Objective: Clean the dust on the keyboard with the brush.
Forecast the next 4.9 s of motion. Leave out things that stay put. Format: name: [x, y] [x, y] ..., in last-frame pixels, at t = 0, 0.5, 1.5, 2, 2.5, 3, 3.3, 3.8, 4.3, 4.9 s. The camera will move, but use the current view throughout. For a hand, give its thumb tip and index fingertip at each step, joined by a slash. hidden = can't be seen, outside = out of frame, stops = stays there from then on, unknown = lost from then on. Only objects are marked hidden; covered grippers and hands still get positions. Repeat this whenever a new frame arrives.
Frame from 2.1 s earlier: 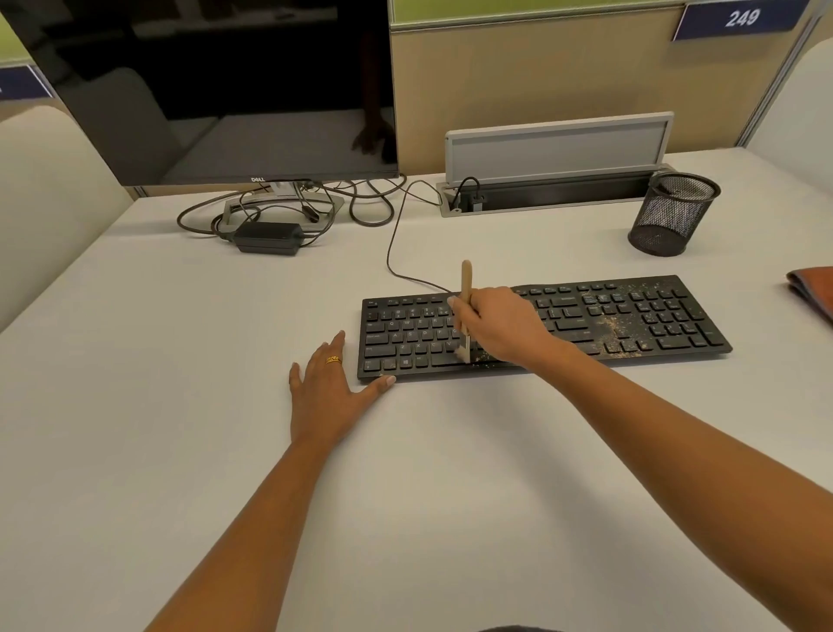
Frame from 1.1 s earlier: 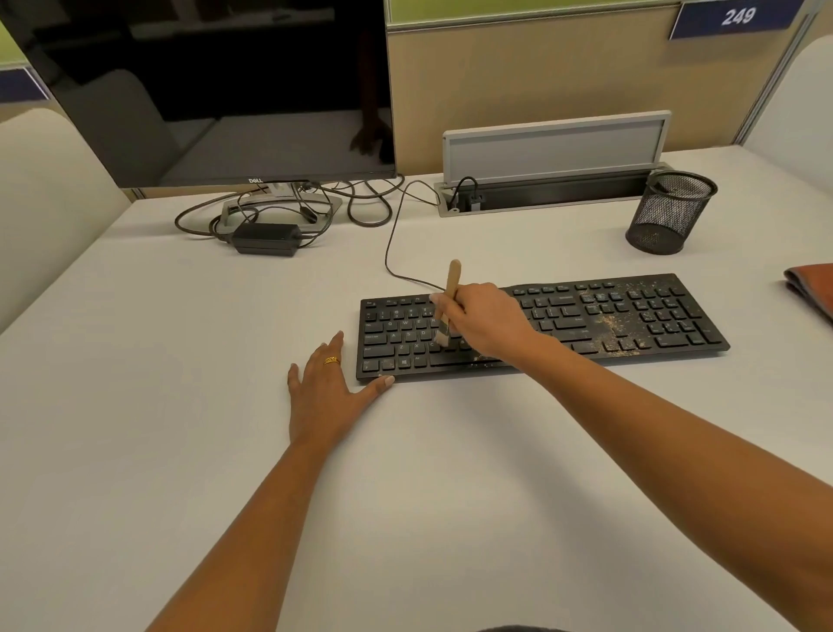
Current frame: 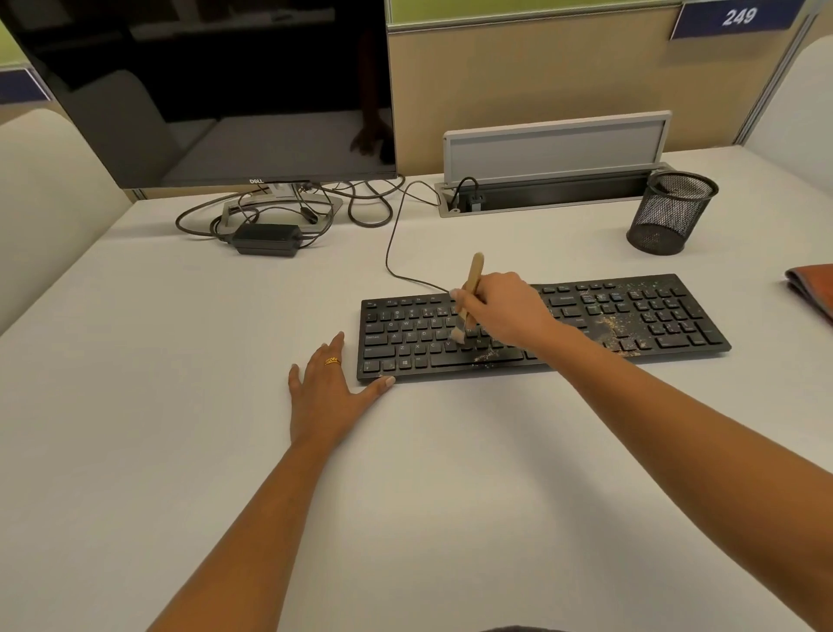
small wooden-handled brush: [469, 298] [471, 306] [486, 310] [485, 302] [486, 307] [485, 304] [482, 313] [463, 302] [459, 293] [457, 306]
right hand: [452, 284]/[464, 311] [455, 291]/[464, 320] [470, 296]/[479, 331] [472, 286]/[475, 323] [471, 291]/[485, 319] [470, 284]/[483, 313] [467, 293]/[474, 326] [448, 281]/[463, 310] [442, 276]/[455, 302] [439, 299]/[456, 315]

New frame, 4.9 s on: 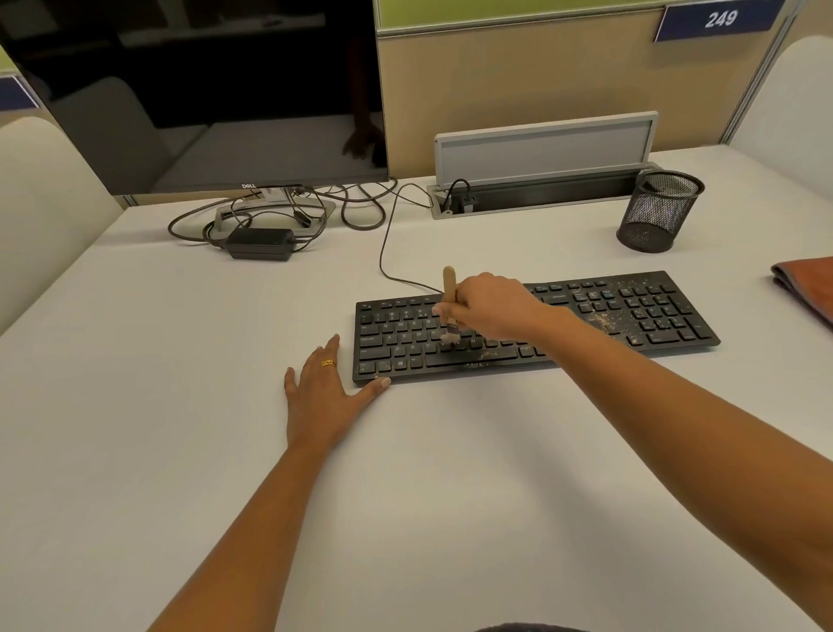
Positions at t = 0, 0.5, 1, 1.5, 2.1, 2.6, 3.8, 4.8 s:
small wooden-handled brush: [450, 306] [468, 298] [478, 293] [488, 311] [502, 311] [501, 314] [507, 304] [521, 298]
right hand: [432, 300]/[449, 315] [448, 285]/[460, 312] [464, 280]/[481, 300] [471, 299]/[482, 330] [488, 298]/[492, 329] [484, 305]/[488, 329] [494, 289]/[496, 320] [508, 282]/[519, 314]

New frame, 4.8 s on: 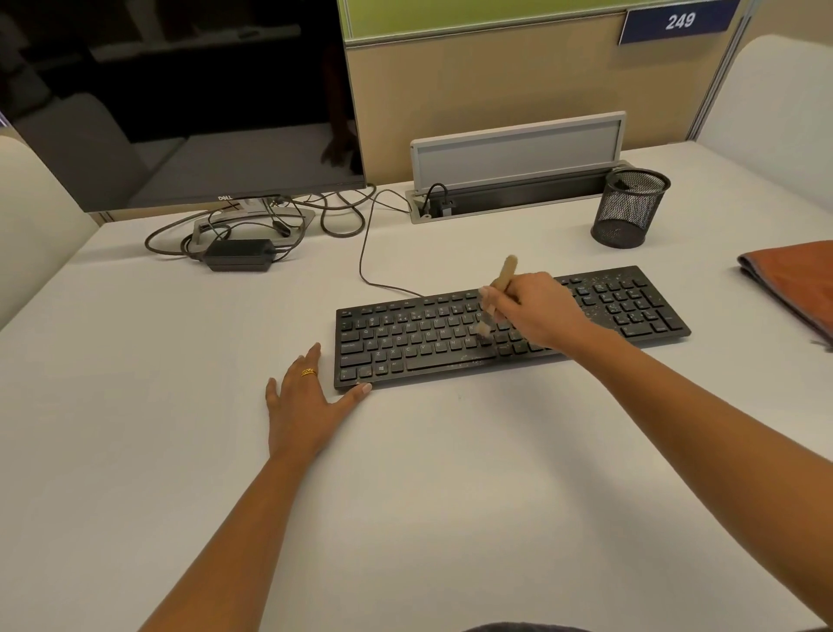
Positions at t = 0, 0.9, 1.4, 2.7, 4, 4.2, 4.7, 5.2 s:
small wooden-handled brush: [496, 298] [492, 308] [508, 310] [509, 302] [524, 299] [524, 299] [537, 298] [541, 293]
right hand: [483, 283]/[495, 314] [478, 297]/[484, 324] [495, 293]/[500, 326] [494, 288]/[498, 319] [514, 283]/[518, 313] [506, 289]/[515, 317] [523, 288]/[535, 322] [527, 277]/[530, 308]

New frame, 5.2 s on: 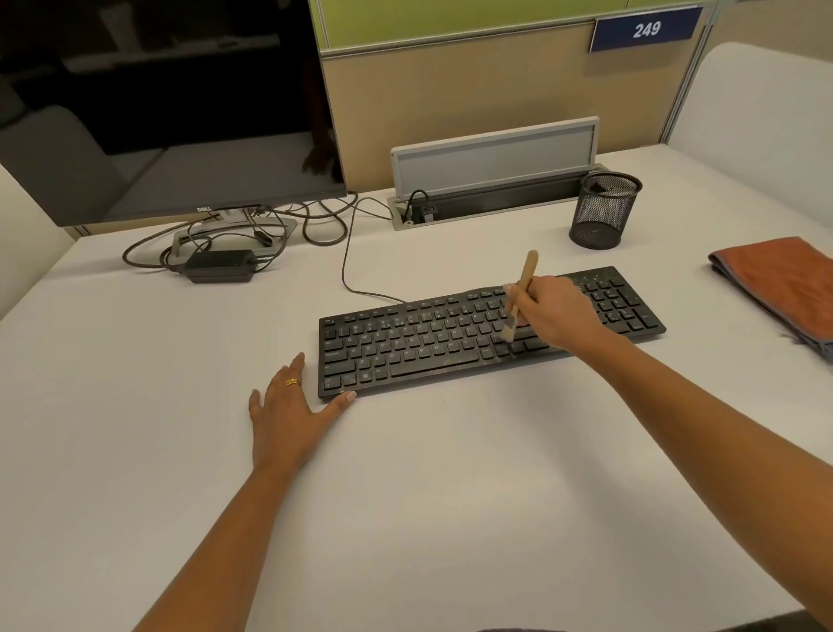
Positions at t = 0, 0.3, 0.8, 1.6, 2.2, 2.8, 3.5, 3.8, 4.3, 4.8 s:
small wooden-handled brush: [521, 296] [520, 304] [543, 298] [541, 298] [425, 322] [351, 345] [328, 353] [329, 356] [353, 350] [362, 349]
left hand: [350, 387]/[296, 349] [350, 386]/[296, 348] [349, 386]/[296, 349] [350, 385]/[297, 350] [350, 398]/[289, 364] [347, 404]/[282, 371] [346, 404]/[281, 371] [337, 399]/[276, 368] stops
right hand: [507, 281]/[511, 311] [502, 300]/[501, 321] [524, 290]/[524, 314] [527, 289]/[531, 310] [420, 296]/[414, 325] [339, 320]/[352, 349] [312, 334]/[322, 362] [312, 333]/[331, 363] [335, 316]/[349, 345] [347, 321]/[362, 352]

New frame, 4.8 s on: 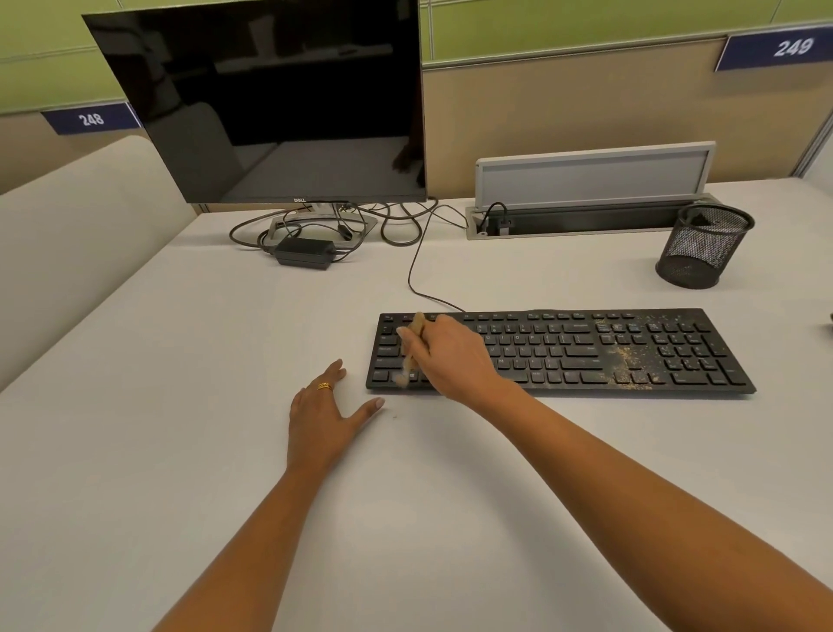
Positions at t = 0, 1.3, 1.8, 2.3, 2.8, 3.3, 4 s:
small wooden-handled brush: [411, 349] [420, 347] [409, 346] [419, 343] [449, 343] [436, 337] [449, 335]
right hand: [402, 321]/[412, 352] [416, 320]/[420, 349] [402, 321]/[407, 353] [415, 314]/[421, 349] [445, 306]/[453, 337] [430, 307]/[435, 341] [445, 311]/[439, 342]

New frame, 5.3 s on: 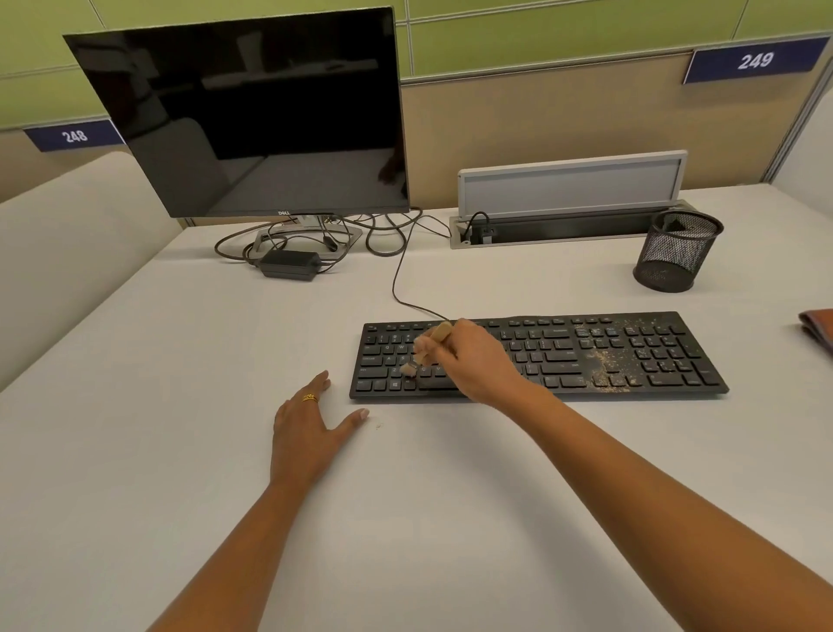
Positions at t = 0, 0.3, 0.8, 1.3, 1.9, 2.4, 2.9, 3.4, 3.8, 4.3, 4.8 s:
small wooden-handled brush: [427, 349] [475, 349] [473, 352] [474, 363] [448, 377] [553, 359] [530, 352] [536, 349] [494, 359] [532, 363] [548, 367]
left hand: [364, 405]/[321, 367] [361, 398]/[322, 368] [413, 400]/[354, 362] [412, 399]/[355, 359] stops
right hand: [419, 332]/[421, 356] [463, 333]/[476, 363] [462, 337]/[467, 367] [466, 341]/[466, 370] [440, 361]/[439, 385] [553, 326]/[554, 361] [527, 324]/[531, 358] [536, 322]/[530, 351] [485, 348]/[480, 372] [525, 336]/[529, 365] [544, 342]/[539, 372]

